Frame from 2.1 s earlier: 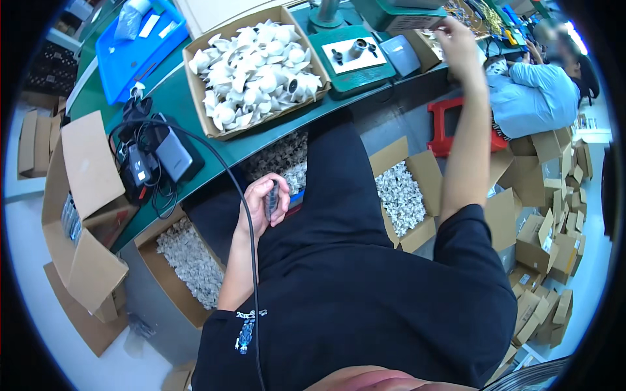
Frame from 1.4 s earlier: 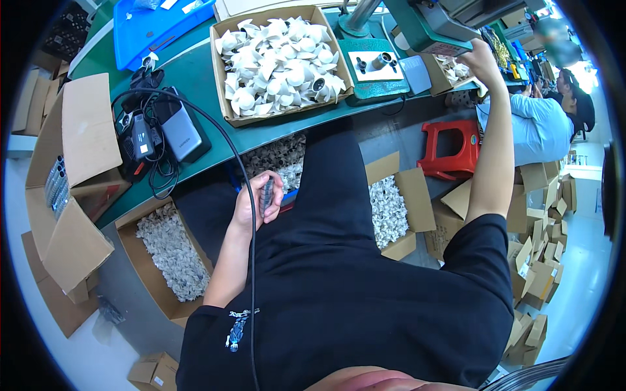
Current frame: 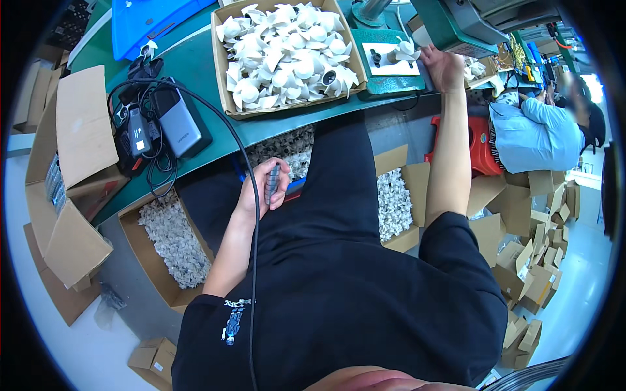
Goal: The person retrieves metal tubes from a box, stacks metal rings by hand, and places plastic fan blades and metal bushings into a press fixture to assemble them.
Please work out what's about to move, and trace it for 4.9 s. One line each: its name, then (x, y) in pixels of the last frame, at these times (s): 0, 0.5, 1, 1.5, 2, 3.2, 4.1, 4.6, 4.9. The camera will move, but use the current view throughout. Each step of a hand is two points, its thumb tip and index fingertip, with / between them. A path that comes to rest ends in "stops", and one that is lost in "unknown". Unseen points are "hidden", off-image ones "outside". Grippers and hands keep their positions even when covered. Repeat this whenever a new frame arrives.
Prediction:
stack of metal rings: (272, 183) (269, 187) (275, 184) (282, 189) (306, 165) (295, 146) (291, 142) (300, 148) (301, 187)
metal ring: hidden hidden hidden hidden (317, 156) (356, 115) (402, 50) stops
left hand: (271, 160)/(285, 171) (268, 163)/(283, 174) (271, 160)/(287, 169) (287, 170)/(301, 169) (312, 175)/(331, 165) (286, 130)/(310, 129) (275, 130)/(297, 119) (290, 137)/(314, 132) (291, 178)/(306, 170)
right hand: (430, 46)/(417, 41) (423, 58)/(412, 45) (409, 62)/(405, 46) (333, 55)/(336, 19) (327, 170)/(314, 149) (360, 124)/(347, 106) (402, 58)/(410, 49) (393, 57)/(404, 49) (467, 53)/(469, 53)

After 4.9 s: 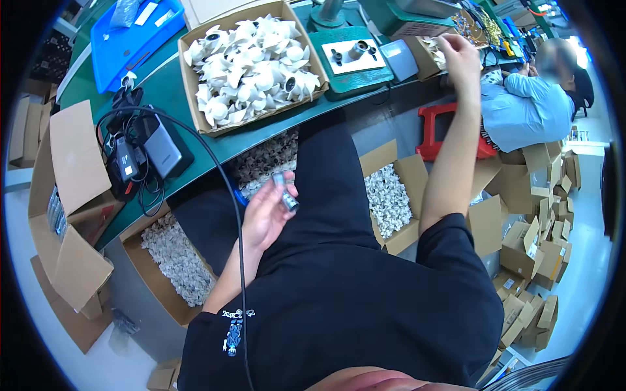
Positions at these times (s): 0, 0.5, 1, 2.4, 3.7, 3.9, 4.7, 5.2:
stack of metal rings: (285, 193) (312, 246) (319, 250) (304, 227) (242, 175) (241, 172) (234, 177) (192, 212)
metal ring: hidden hidden hidden hidden hidden (257, 169) (359, 45) (355, 46)
left hand: (273, 185)/(288, 176) (318, 255)/(322, 246) (323, 262)/(332, 251) (308, 235)/(313, 227) (240, 174)/(244, 158) (246, 169)/(250, 152) (221, 168)/(234, 165) (184, 201)/(191, 196)
right hand: (432, 35)/(435, 35) (436, 49)/(438, 44) (435, 41)/(439, 36) (367, 47)/(373, 31) (264, 93)/(254, 57) (269, 172)/(252, 152) (350, 46)/(356, 39) (429, 28)/(439, 31)

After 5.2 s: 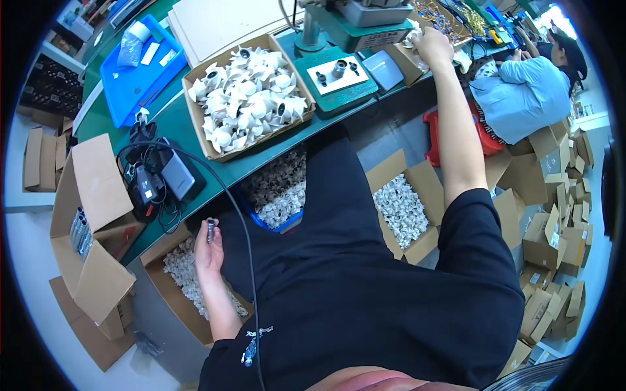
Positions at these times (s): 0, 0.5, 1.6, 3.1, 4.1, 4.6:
stack of metal rings: (210, 231) (215, 230) (219, 207) (293, 188) (262, 201) (267, 200)
white plastic fan blade: (414, 36) (378, 50) (372, 56) hidden hidden hidden
metal ring: hidden hidden hidden (292, 187) (347, 64) (347, 64)
left hand: (202, 221)/(209, 217) (206, 223)/(212, 218) (211, 209)/(214, 200) (288, 188)/(294, 178) (258, 198)/(264, 191) (263, 197)/(269, 191)
right hand: (418, 33)/(429, 35) (376, 52)/(380, 43) (392, 37)/(388, 36) (306, 186)/(298, 173) (402, 44)/(402, 35) (364, 67)/(363, 54)

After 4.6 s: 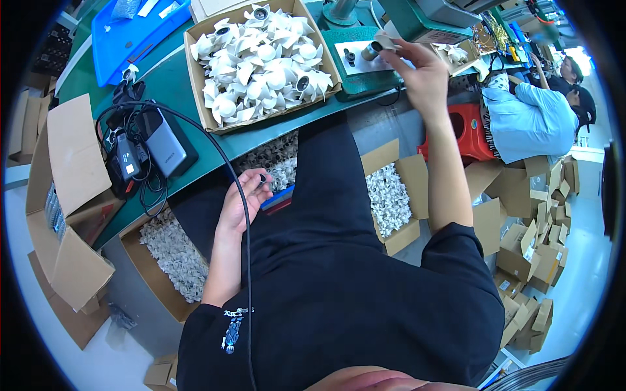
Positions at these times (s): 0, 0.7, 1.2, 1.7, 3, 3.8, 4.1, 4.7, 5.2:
stack of metal rings: (260, 180) (261, 178) (262, 183) (260, 176) (286, 166) (259, 162) (251, 166) (240, 177) (236, 176)
metal ring: hidden hidden hidden hidden (292, 165) (377, 48) stops
left hand: (256, 177)/(263, 171) (254, 173)/(262, 168) (256, 177)/(262, 173) (256, 175)/(262, 169) (283, 164)/(291, 157) (252, 162)/(259, 155) (243, 165)/(251, 158) (226, 176)/(234, 170) (227, 172)/(236, 167)
right hand: (391, 55)/(392, 42) (381, 56)/(378, 39) (402, 56)/(407, 40) (388, 36)/(386, 34) (298, 173)/(295, 156) (372, 55)/(384, 52) (417, 44)/(423, 41) (425, 34)/(430, 25) (401, 46)/(393, 43)

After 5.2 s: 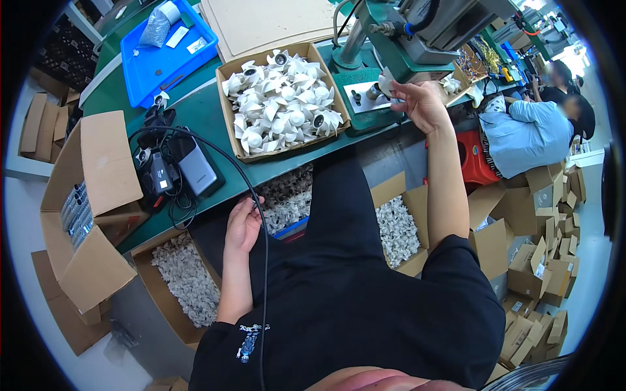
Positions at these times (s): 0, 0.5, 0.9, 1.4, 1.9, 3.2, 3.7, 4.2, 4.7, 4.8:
stack of metal rings: (254, 204) (251, 202) (253, 203) (258, 198) (269, 211) (302, 205) (292, 203) (276, 208) stops
metal ring: hidden hidden hidden hidden hidden (309, 204) (377, 87) stops
left hand: (246, 200)/(254, 196) (243, 200)/(251, 197) (246, 199)/(254, 197) (252, 200)/(259, 196) (260, 207)/(268, 202) (303, 203)/(310, 195) (290, 199)/(297, 195) (270, 201)/(279, 199) stops
right hand: (399, 84)/(391, 82) (397, 82)/(390, 82) (384, 81)/(383, 83) (396, 67)/(392, 66) (384, 81)/(384, 70) (313, 217)/(302, 194) (372, 86)/(381, 79) (427, 62)/(434, 61) (393, 86)/(398, 76) (385, 90)/(389, 78)

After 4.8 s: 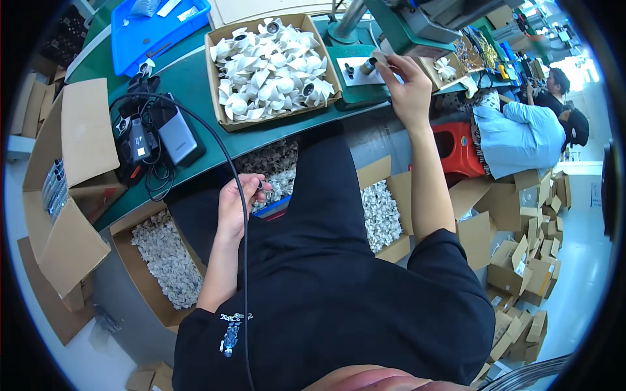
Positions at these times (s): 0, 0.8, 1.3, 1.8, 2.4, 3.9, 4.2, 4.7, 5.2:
stack of metal rings: (259, 185) (258, 178) (253, 173) (250, 175) (281, 178) (248, 187) (251, 179) (246, 180) (245, 182)
white plastic fan blade: (380, 56) (376, 66) (376, 66) (375, 98) hidden hidden hidden hidden hidden
metal ring: hidden hidden hidden hidden (289, 176) (369, 64) (369, 64) hidden hidden
left hand: (253, 177)/(262, 177) (254, 171)/(261, 170) (245, 167)/(258, 166) (238, 177)/(247, 169) (276, 172)/(289, 164) (242, 184)/(253, 180) (243, 176)/(255, 173) (238, 178)/(250, 175) (238, 181)/(250, 177)
right hand: (381, 68)/(386, 57) (393, 69)/(393, 57) (393, 53)/(390, 46) (361, 89)/(382, 73) (293, 189)/(279, 167) (428, 48)/(430, 42) (382, 67)/(385, 54) (379, 69)/(378, 54) (409, 62)/(411, 53)

